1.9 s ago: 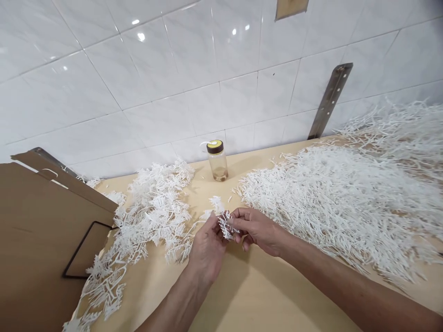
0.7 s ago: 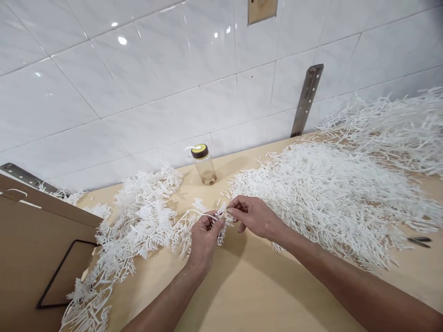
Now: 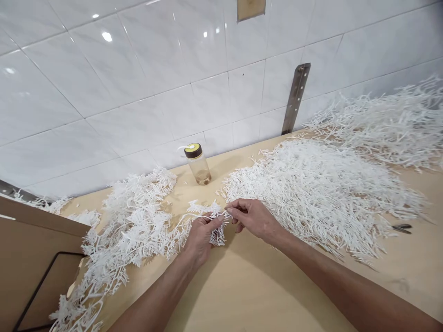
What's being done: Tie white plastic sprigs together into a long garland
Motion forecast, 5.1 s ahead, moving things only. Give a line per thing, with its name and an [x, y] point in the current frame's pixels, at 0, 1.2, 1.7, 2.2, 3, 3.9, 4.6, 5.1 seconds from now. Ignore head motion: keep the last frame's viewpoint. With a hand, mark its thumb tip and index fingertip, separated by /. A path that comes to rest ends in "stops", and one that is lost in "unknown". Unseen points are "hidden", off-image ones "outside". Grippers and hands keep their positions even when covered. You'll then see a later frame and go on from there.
left hand: [227, 216]/[226, 215] [223, 215]/[221, 230] [225, 214]/[223, 228] unknown
right hand: [227, 209]/[226, 212] [231, 215]/[234, 220] [231, 218]/[232, 222] [245, 205]/[243, 210] [230, 217]/[230, 221] [234, 217]/[232, 220] [247, 199]/[247, 199] [230, 216]/[230, 217]

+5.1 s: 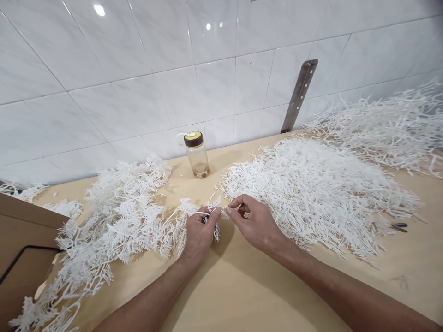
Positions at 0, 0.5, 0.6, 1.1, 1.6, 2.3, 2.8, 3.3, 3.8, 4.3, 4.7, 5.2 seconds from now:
white plastic branching sprig: [216, 219] [216, 219] [216, 219] [214, 221] [211, 214] [216, 219] [219, 221] [212, 217] [220, 219] [223, 223] stops
left hand: [221, 209]/[217, 220] [222, 210]/[216, 226] [221, 210]/[216, 225] [222, 209]/[212, 224] [220, 206]/[218, 213] [221, 208]/[226, 212] [230, 217]/[229, 221] [218, 206]/[217, 214] [228, 217]/[224, 225] [233, 222]/[225, 232] [233, 221]/[223, 230] [230, 219]/[227, 227]
right hand: [231, 210]/[230, 211] [230, 207]/[227, 211] [230, 207]/[226, 212] [227, 212]/[225, 218] [235, 206]/[234, 211] [243, 195]/[239, 196] [232, 208]/[230, 211] [228, 214]/[226, 217] [233, 207]/[225, 205] [232, 217]/[226, 221] [234, 215]/[232, 220] [260, 189]/[256, 189]

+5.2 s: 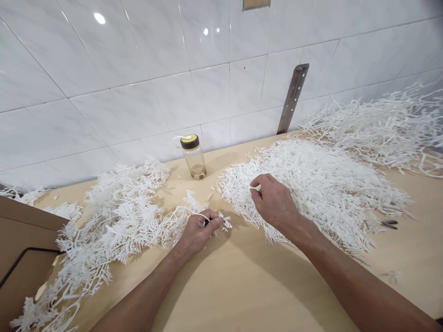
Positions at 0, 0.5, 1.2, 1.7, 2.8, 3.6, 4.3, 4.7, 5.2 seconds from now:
right hand: [254, 190]/[250, 190] [229, 217]/[220, 219] [226, 218]/[223, 221] [227, 216]/[227, 220] [226, 215]/[223, 219] [246, 193]/[243, 194] [227, 216]/[225, 222] [226, 217]/[225, 224] [242, 200]/[241, 204]

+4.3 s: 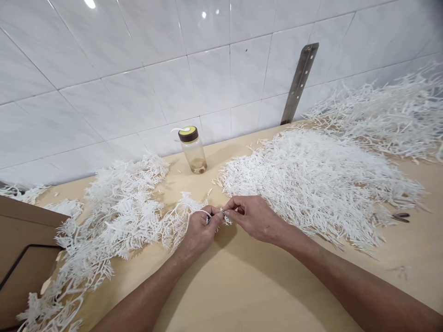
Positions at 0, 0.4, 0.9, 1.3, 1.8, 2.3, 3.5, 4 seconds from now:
white plastic branching sprig: [219, 219] [216, 218] [214, 219] [215, 217] [212, 217] [212, 218] [211, 214] [213, 218]
right hand: [228, 211]/[226, 217] [227, 212]/[226, 219] [243, 194]/[242, 198] [232, 201]/[228, 204] [224, 215]/[221, 216] [225, 218]/[225, 223] [226, 215]/[226, 220] [250, 184]/[251, 185]

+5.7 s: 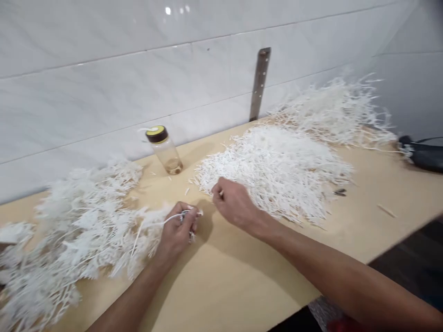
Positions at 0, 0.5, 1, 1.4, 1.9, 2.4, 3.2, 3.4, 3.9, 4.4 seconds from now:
white plastic branching sprig: [187, 219] [187, 221] [187, 222] [187, 221] [178, 215] [182, 216] [190, 218] [189, 218] [185, 223] [180, 220]
left hand: [196, 209]/[195, 214] [193, 204]/[195, 213] [192, 203]/[192, 215] [194, 205]/[193, 215] [178, 196]/[181, 204] unknown
right hand: [217, 193]/[214, 195] [204, 206]/[197, 207] [200, 210]/[202, 214] [204, 212]/[207, 218] [204, 212]/[205, 219] [212, 189]/[210, 190] [200, 208]/[204, 213] [201, 212]/[205, 217] [200, 212]/[199, 220] [202, 208]/[202, 215]

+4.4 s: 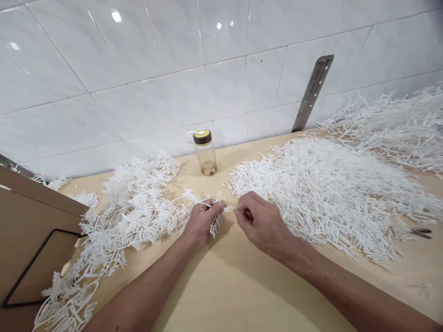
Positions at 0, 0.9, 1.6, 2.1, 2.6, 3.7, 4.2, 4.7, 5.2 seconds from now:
white plastic branching sprig: [215, 217] [219, 219] [219, 219] [215, 220] [216, 216] [218, 214] [227, 217] stops
left hand: [226, 202]/[221, 210] [232, 206]/[225, 215] [232, 206]/[225, 211] [229, 206]/[222, 212] [227, 203]/[221, 210] [218, 194]/[227, 200] [230, 202]/[238, 196] [232, 203]/[229, 217] [236, 211]/[233, 221]
right hand: [240, 210]/[239, 217] [232, 211]/[233, 213] [229, 211]/[234, 218] [232, 212]/[229, 218] [241, 206]/[239, 209] [246, 201]/[243, 203] [231, 211]/[235, 221] [233, 209]/[237, 214] [236, 209]/[235, 216]

